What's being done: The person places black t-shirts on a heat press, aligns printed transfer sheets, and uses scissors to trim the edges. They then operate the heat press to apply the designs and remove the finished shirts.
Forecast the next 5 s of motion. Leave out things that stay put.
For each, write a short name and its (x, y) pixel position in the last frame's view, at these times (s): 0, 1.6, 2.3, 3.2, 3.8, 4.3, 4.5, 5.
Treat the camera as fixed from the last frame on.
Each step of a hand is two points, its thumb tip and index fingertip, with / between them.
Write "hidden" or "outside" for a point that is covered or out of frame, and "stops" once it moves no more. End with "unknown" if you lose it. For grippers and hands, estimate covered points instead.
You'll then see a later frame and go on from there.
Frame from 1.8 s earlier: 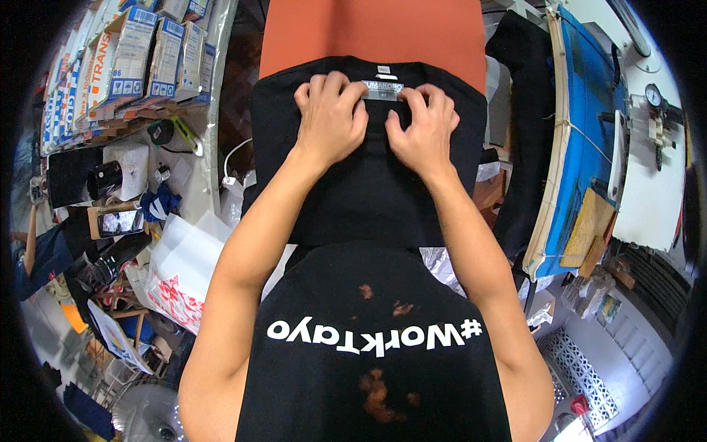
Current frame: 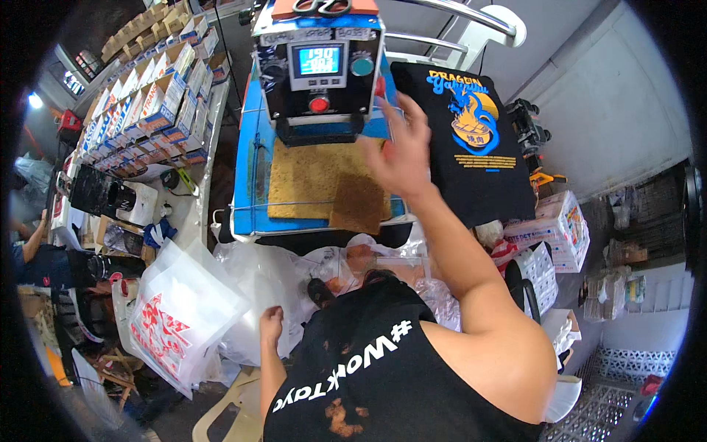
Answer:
black t-shirt with dragon print: (470, 138) outside outside outside hidden hidden hidden hidden

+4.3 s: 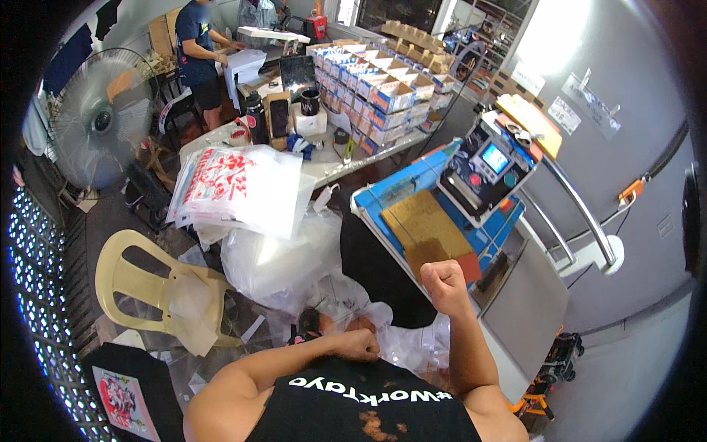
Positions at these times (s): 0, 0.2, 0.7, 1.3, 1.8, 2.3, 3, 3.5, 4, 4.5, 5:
blue and white heat press head: (470, 193) (470, 193) (470, 193) (470, 193) (465, 189) (470, 188) (466, 190) (502, 224) (539, 253) (541, 275) (546, 274)
small red square pad: (470, 267) (470, 267) (470, 267) (470, 267) (470, 267) (470, 267) hidden hidden hidden (445, 189) (526, 299)
left hand: (375, 358)/(360, 356) (359, 345)/(342, 338) (324, 302)/(303, 282) (371, 322)/(363, 316) (400, 355)/(399, 356) (424, 362)/(421, 362) (440, 369)/(432, 368) (414, 246)/(415, 251) (435, 188)/(439, 184) (454, 183)/(456, 185) (504, 229)/(506, 240)
right hand: (417, 265)/(434, 289) (386, 244)/(405, 269) (319, 267)/(329, 276) (390, 224)/(406, 234) (429, 196)/(440, 195) (435, 191)/(438, 191) (430, 191)/(442, 189) (470, 234)/(483, 235) (526, 311)/(536, 318) (538, 324)/(547, 330) (538, 323)/(547, 328)

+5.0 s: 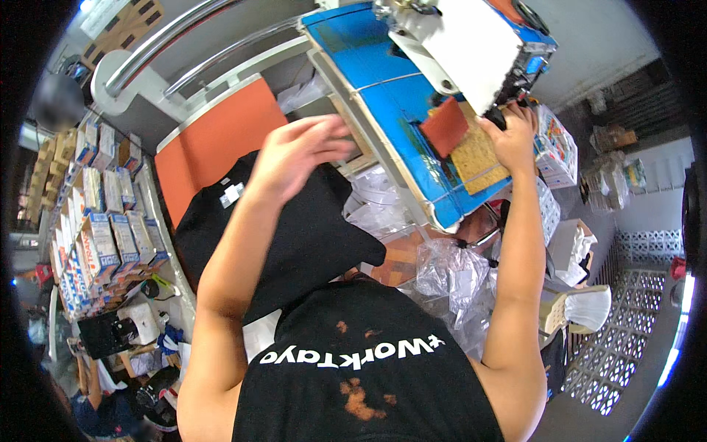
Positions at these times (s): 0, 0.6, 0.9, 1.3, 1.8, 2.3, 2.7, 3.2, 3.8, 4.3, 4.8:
plain black t-shirt: (289, 238) (289, 238) (271, 233) (270, 235) (276, 230) (223, 200) (254, 186) (258, 193) (263, 196) stops
small neck label transfer: (232, 196) (232, 196) (232, 196) (232, 196) (239, 190) (143, 126) (197, 88) hidden hidden hidden hidden
blue and white heat press head: (436, 88) (424, 44) stops
small red square pad: (444, 128) (423, 142) (423, 142) (478, 145) (474, 161) stops
left hand: (320, 126)/(337, 122) (172, 263)/(174, 259) (183, 243)/(183, 238) (183, 248)/(179, 239) (183, 242)/(178, 243) (78, 226)/(77, 218) (133, 148)/(134, 149) (183, 131)/(180, 124) (155, 148)/(155, 151) (202, 115)/(203, 114) (165, 166)/(181, 166)
right hand: (480, 120)/(492, 109) (468, 147)/(474, 139) (440, 134)/(452, 118) (487, 135)/(510, 136) (320, 144)/(326, 132) (346, 19)/(343, 13) (284, 41)/(286, 43) (236, 99)/(233, 91) (278, 67)/(285, 63) (216, 104)/(225, 98) (285, 87)/(281, 101)

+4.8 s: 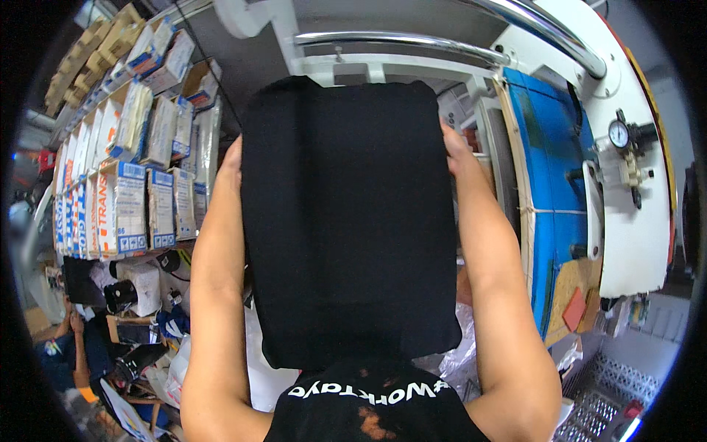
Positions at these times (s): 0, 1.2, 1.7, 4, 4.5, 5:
plain black t-shirt: (351, 221) (319, 239) (308, 362) (448, 404) stops
Nekojira cat transfer sheet: hidden hidden hidden (116, 376) (360, 227) (352, 243)
black-handled scissors: hidden hidden hidden hidden (491, 345) (442, 348)
left hand: (246, 127)/(263, 134) (237, 158)/(234, 159) (246, 302)/(253, 298) (132, 353)/(127, 347) (371, 277)/(354, 239) (397, 292)/(404, 267)
right hand: (433, 119)/(415, 127) (459, 169)/(458, 174) (476, 281)/(470, 276) unknown

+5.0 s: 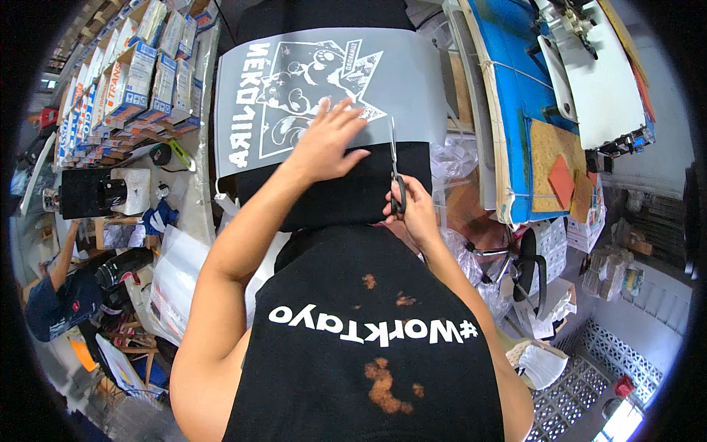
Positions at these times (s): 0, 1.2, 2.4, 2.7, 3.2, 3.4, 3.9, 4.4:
Nekojira cat transfer sheet: (315, 97) (312, 123) (295, 94) (297, 94) (296, 99) (296, 107) (292, 119) (282, 123)
black-handled scissors: (395, 175) (396, 119) (379, 189) (378, 195) (378, 161) (381, 138) (380, 108) (399, 141)
left hand: (360, 150)/(364, 122) (372, 160)/(380, 155) (345, 156)/(348, 134) (360, 158)/(363, 147) (359, 162)/(363, 155) (361, 171)/(365, 164) (353, 198)/(358, 189) (306, 136)/(276, 116)
right hand: (391, 185)/(390, 178) (391, 117)/(388, 125) (375, 203)/(373, 195) (373, 203)/(372, 196) (374, 158)/(369, 161) (377, 137)/(370, 140) (375, 106)/(373, 112) (402, 154)/(399, 159)

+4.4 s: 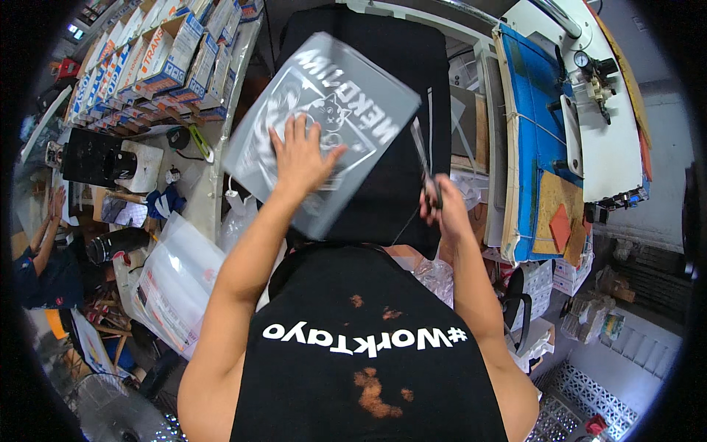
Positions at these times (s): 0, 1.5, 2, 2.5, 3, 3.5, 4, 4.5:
Nekojira cat transfer sheet: (320, 133) (328, 121) (329, 135) (318, 144) (323, 135) (318, 105) (317, 106) (317, 119)
black-handled scissors: (428, 171) (393, 184) (398, 154) (402, 137) (439, 153) (386, 207) (385, 207) (389, 177)
wide film strip: hidden hidden hidden (415, 122) (441, 110) (441, 130) stops
left hand: (342, 151)/(314, 125) (377, 168)/(382, 163) (380, 186)/(386, 180) (380, 199)/(385, 193) (345, 158)/(321, 131) (366, 173)/(370, 149) (372, 171)/(376, 157) (375, 176)/(379, 171)
right hand: (429, 184)/(424, 188) (387, 192)/(384, 196) (395, 158)/(390, 162) (396, 140)/(392, 142) (431, 163)/(431, 159) (381, 217)/(378, 212) (378, 214)/(377, 212) (383, 177)/(381, 177)

